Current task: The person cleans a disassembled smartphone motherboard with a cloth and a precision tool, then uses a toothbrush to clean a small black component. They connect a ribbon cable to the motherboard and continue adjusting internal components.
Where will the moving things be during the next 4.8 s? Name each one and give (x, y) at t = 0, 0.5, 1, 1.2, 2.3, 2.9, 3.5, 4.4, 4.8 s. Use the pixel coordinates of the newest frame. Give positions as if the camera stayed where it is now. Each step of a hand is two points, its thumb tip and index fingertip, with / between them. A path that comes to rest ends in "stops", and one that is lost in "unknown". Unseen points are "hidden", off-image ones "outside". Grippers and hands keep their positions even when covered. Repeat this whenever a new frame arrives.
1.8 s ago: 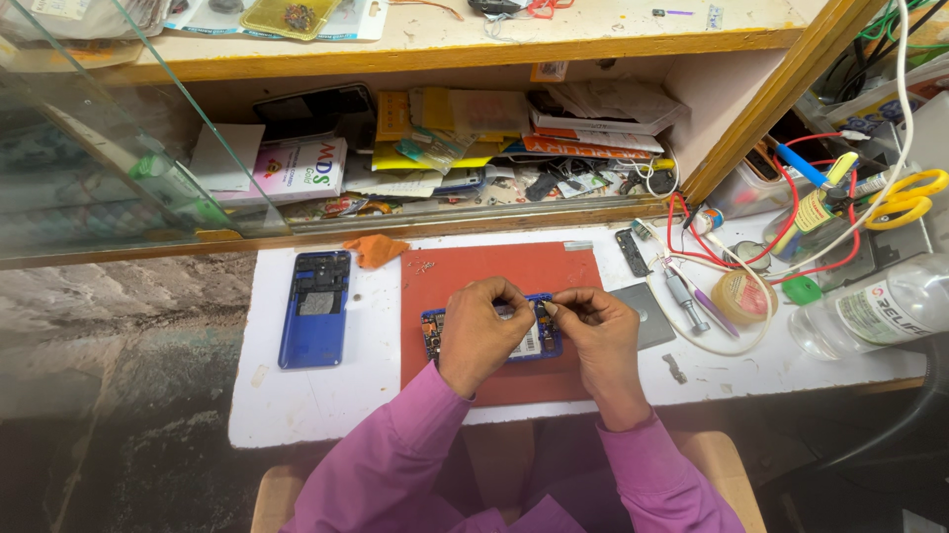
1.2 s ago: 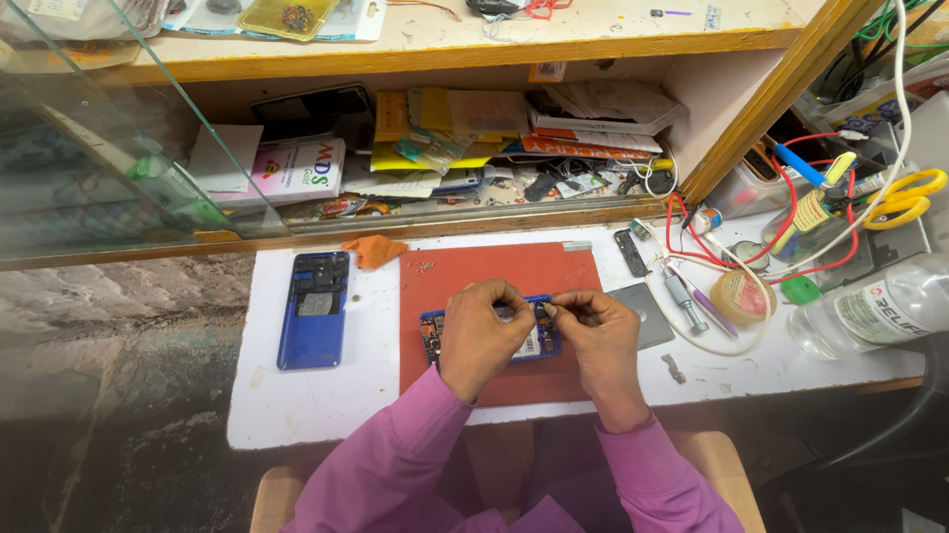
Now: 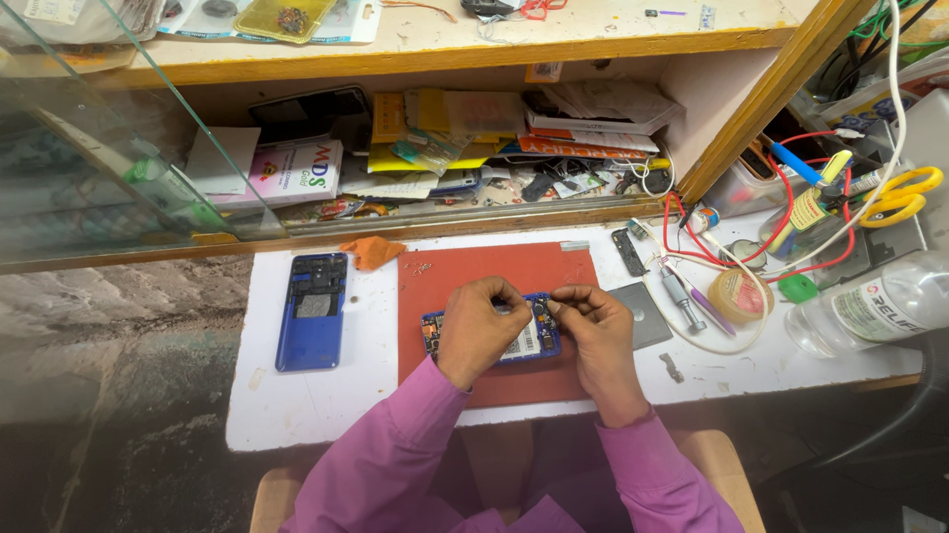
opened blue smartphone with exposed battery and motherboard: (491, 330) (491, 330) (491, 330) (491, 330) (491, 330) (491, 330) (496, 329) (508, 295) (506, 298)
left hand: (524, 307)/(517, 309) (526, 307)/(520, 309) (527, 310)/(520, 312) (528, 309)/(519, 311) (527, 310)/(521, 312) (527, 311)/(522, 314) (529, 302)/(521, 300) (518, 240)/(518, 237) (519, 245)/(519, 241)
right hand: (555, 306)/(556, 292) (554, 307)/(555, 293) (552, 308)/(556, 293) (552, 307)/(557, 293) (553, 308)/(556, 294) (553, 308)/(557, 294) (555, 305)/(559, 291) (536, 235)/(527, 221) (535, 244)/(530, 226)

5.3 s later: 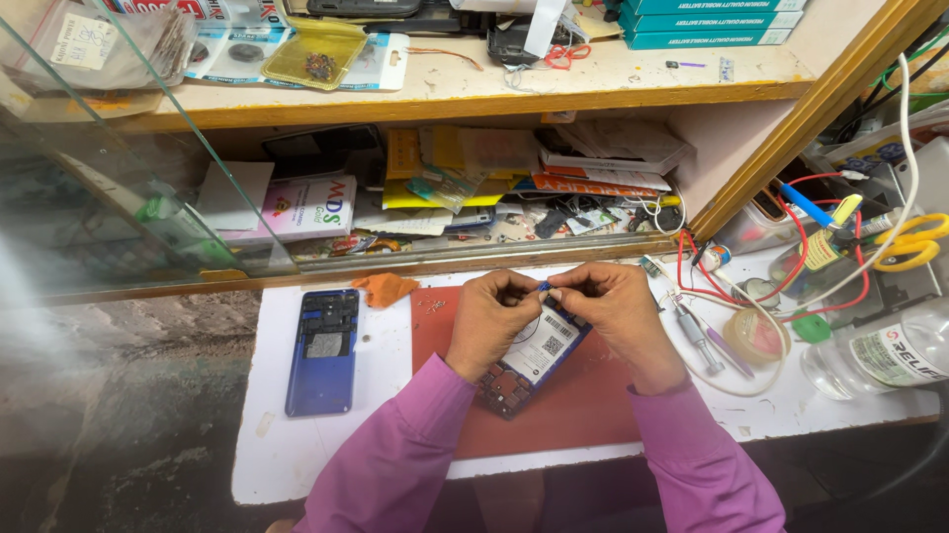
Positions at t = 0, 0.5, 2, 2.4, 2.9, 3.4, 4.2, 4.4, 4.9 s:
left hand: (542, 297)/(540, 290) (538, 294)/(537, 292) (529, 307)/(527, 307) (546, 307)/(543, 300) (542, 305)/(540, 291) (543, 301)/(541, 298) stops
right hand: (558, 295)/(552, 282) (552, 293)/(548, 281) (576, 305)/(572, 293) (568, 307)/(560, 296) stops

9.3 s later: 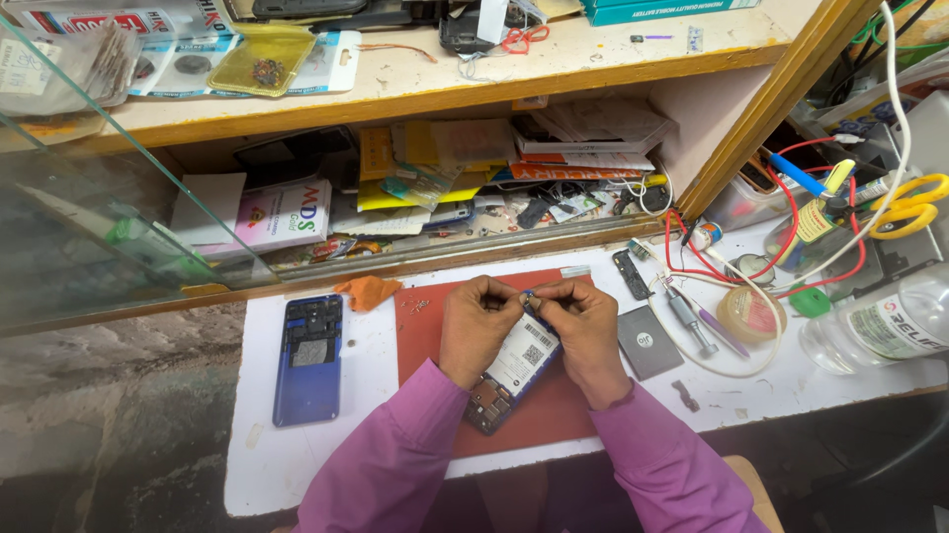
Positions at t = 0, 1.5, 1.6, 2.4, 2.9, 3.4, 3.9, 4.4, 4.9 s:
opened blue smartphone with exposed battery and motherboard: (515, 360) (514, 336) (508, 333) (505, 342) stops
left hand: (521, 298)/(519, 300) (513, 316)/(512, 298) (509, 311)/(509, 295) (506, 312)/(506, 298) (506, 315)/(501, 299) (509, 315)/(509, 307) stops
right hand: (537, 301)/(538, 294) (554, 290)/(552, 276) (553, 291)/(551, 277) (547, 293)/(550, 292) (548, 296)/(547, 293) (544, 298)/(542, 296) (536, 302)/(537, 299) (533, 301)/(533, 300) (546, 294)/(536, 301)

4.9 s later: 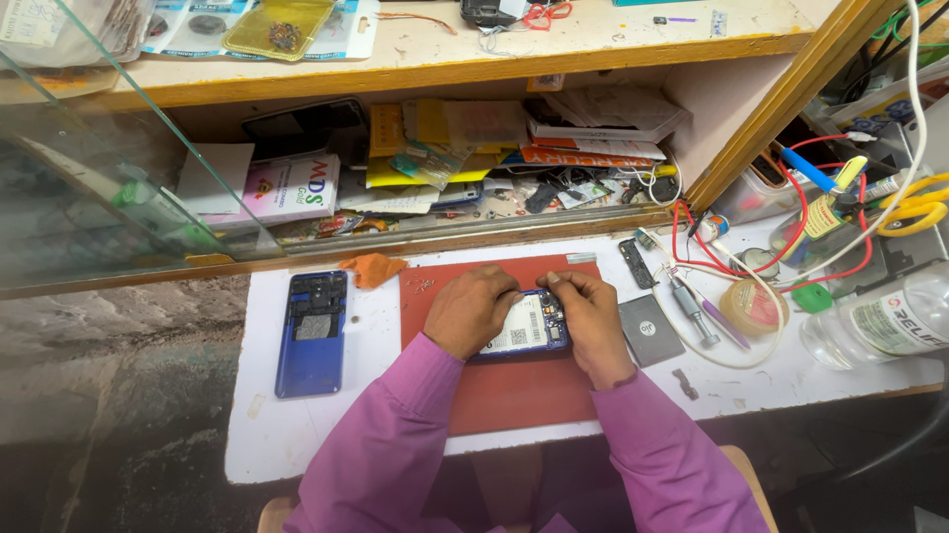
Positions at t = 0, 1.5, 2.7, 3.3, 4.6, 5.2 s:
opened blue smartphone with exposed battery and motherboard: (504, 326) (499, 333) (496, 349) (495, 346) (488, 331) (488, 333)
left hand: (518, 295)/(514, 294) (506, 306)/(505, 301) (471, 325)/(470, 320) (459, 326)/(469, 308) (471, 306)/(472, 289) (464, 308)/(465, 275)
right hand: (551, 277)/(540, 284) (538, 306)/(534, 296) (508, 322)/(527, 323) (496, 327)/(496, 322) (485, 316)/(478, 308) (498, 310)/(482, 306)

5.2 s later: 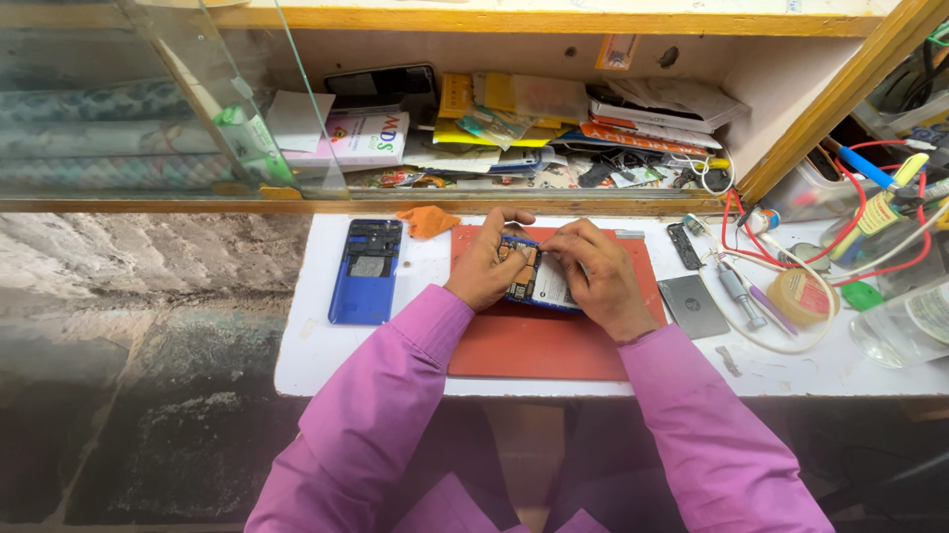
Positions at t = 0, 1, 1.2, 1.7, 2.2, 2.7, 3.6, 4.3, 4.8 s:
left hand: (525, 253)/(529, 221) (526, 247)/(528, 226) (520, 247)/(525, 234) (521, 248)/(526, 246) (523, 249)/(526, 246) (526, 256)/(527, 239) (517, 253)/(524, 250) (519, 253)/(524, 257) (522, 253)/(524, 259)

